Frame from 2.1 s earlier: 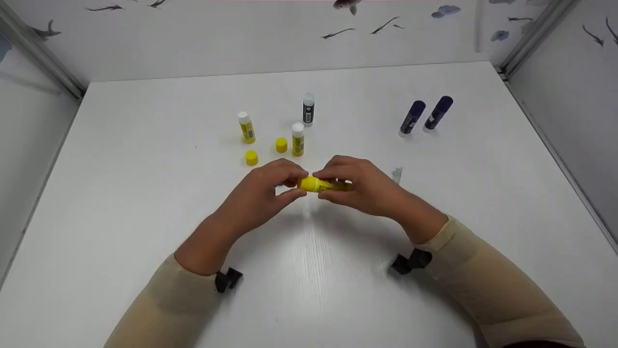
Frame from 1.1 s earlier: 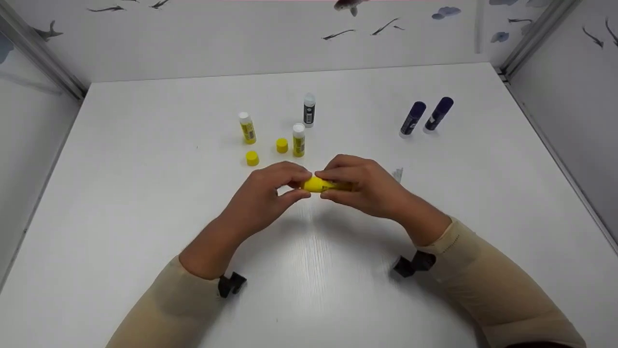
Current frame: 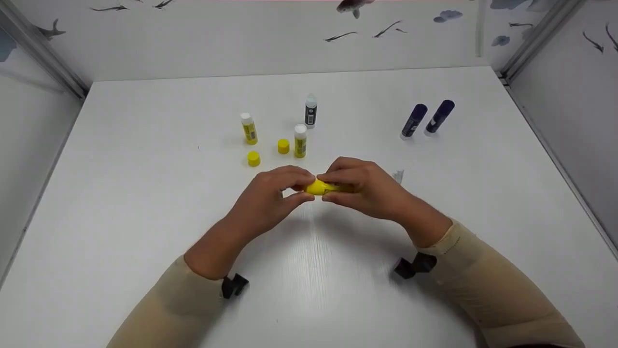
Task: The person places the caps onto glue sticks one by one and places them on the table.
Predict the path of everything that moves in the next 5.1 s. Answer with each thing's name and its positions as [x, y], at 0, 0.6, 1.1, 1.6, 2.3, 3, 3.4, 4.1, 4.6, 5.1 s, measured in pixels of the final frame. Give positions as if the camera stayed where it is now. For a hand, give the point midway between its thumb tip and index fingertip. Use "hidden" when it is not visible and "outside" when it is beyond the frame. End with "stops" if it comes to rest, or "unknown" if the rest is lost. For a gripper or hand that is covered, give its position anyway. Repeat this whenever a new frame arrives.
large yellow glue stick with cap: [330, 188] [329, 188] [329, 187] [329, 186] [331, 184] [334, 181] [335, 178] [353, 146] [375, 126] [388, 119]
left hand: [320, 193] [321, 194] [319, 193] [318, 190] [313, 185] [310, 182] [305, 178] [303, 167] [298, 165] [291, 163]
right hand: [325, 192] [324, 193] [324, 193] [324, 191] [326, 189] [328, 185] [329, 182] [352, 146] [376, 123] [390, 115]

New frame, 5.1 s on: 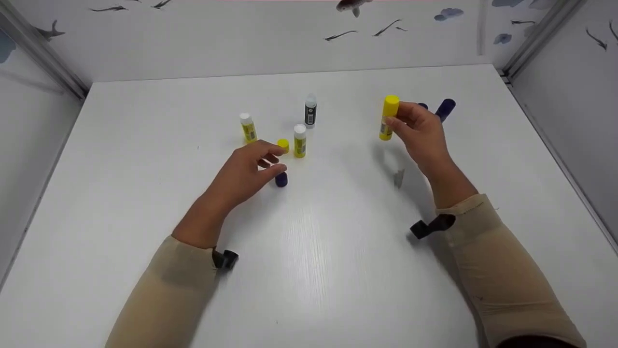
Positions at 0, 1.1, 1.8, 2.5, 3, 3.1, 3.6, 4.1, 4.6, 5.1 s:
left hand: [290, 163] [286, 176] [290, 179] [293, 182] stops
right hand: [389, 114] [395, 119] [392, 126] [394, 125] [395, 127] [395, 127] [395, 127] [396, 129] [398, 128] [409, 117]

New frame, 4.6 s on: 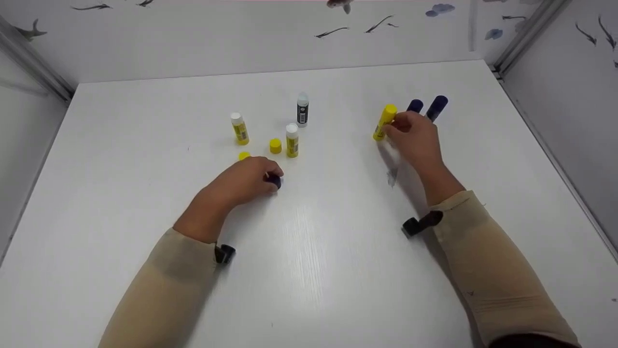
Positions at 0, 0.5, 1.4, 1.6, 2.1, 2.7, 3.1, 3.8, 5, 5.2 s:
right hand: [391, 126] [401, 115] [385, 113] [377, 114] [354, 110] [337, 105] [324, 105] [313, 105] [303, 109] [303, 111]

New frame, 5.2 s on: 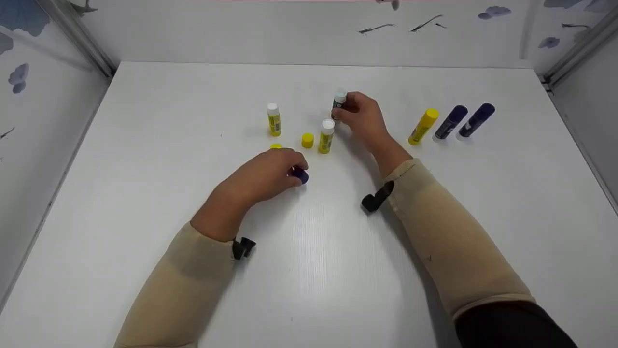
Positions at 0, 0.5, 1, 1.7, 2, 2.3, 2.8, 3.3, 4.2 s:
dark blue glue stick: [338, 107] [340, 108] [344, 109] [349, 113] [354, 114] [360, 116] [371, 127] [371, 145] [370, 151]
dark blue glue stick cap: [300, 176] [303, 174] [303, 174] [304, 174] [304, 173] [305, 173] [306, 172] [307, 172] [313, 164]
left hand: [308, 180] [309, 180] [310, 179] [311, 180] [312, 179] [312, 178] [314, 178] [314, 178] [320, 172]
right hand: [338, 107] [341, 108] [344, 110] [350, 112] [354, 114] [360, 116] [369, 124] [369, 148] [366, 155]

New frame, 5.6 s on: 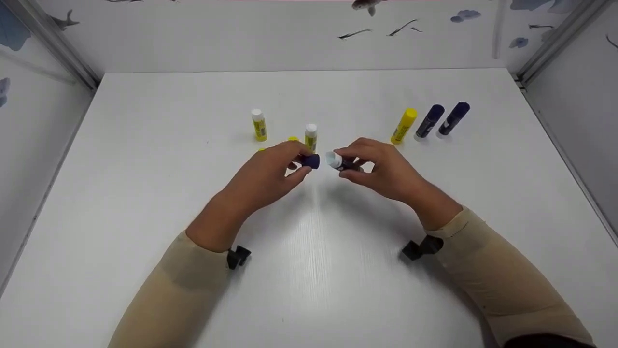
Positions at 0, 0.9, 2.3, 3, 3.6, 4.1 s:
dark blue glue stick cap: [311, 160] [320, 167] [322, 169] [324, 170] stops
left hand: [315, 168] [322, 173] [326, 175] [329, 177] stops

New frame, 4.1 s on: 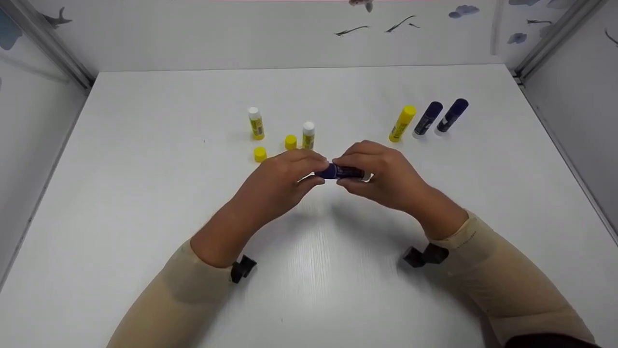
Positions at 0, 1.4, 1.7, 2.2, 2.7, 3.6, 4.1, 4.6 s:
dark blue glue stick: [348, 172] [346, 173] [346, 173] [349, 172] [352, 165] [364, 138] [371, 131] [376, 128]
dark blue glue stick cap: [326, 171] [325, 173] [325, 173] [326, 170] [330, 161] [358, 125] [374, 115] [379, 113]
left hand: [331, 177] [330, 178] [330, 177] [330, 175] [323, 166] [311, 156] [298, 148] [288, 142]
right hand: [342, 177] [341, 178] [340, 178] [343, 177] [346, 170] [365, 140] [373, 132] [377, 130]

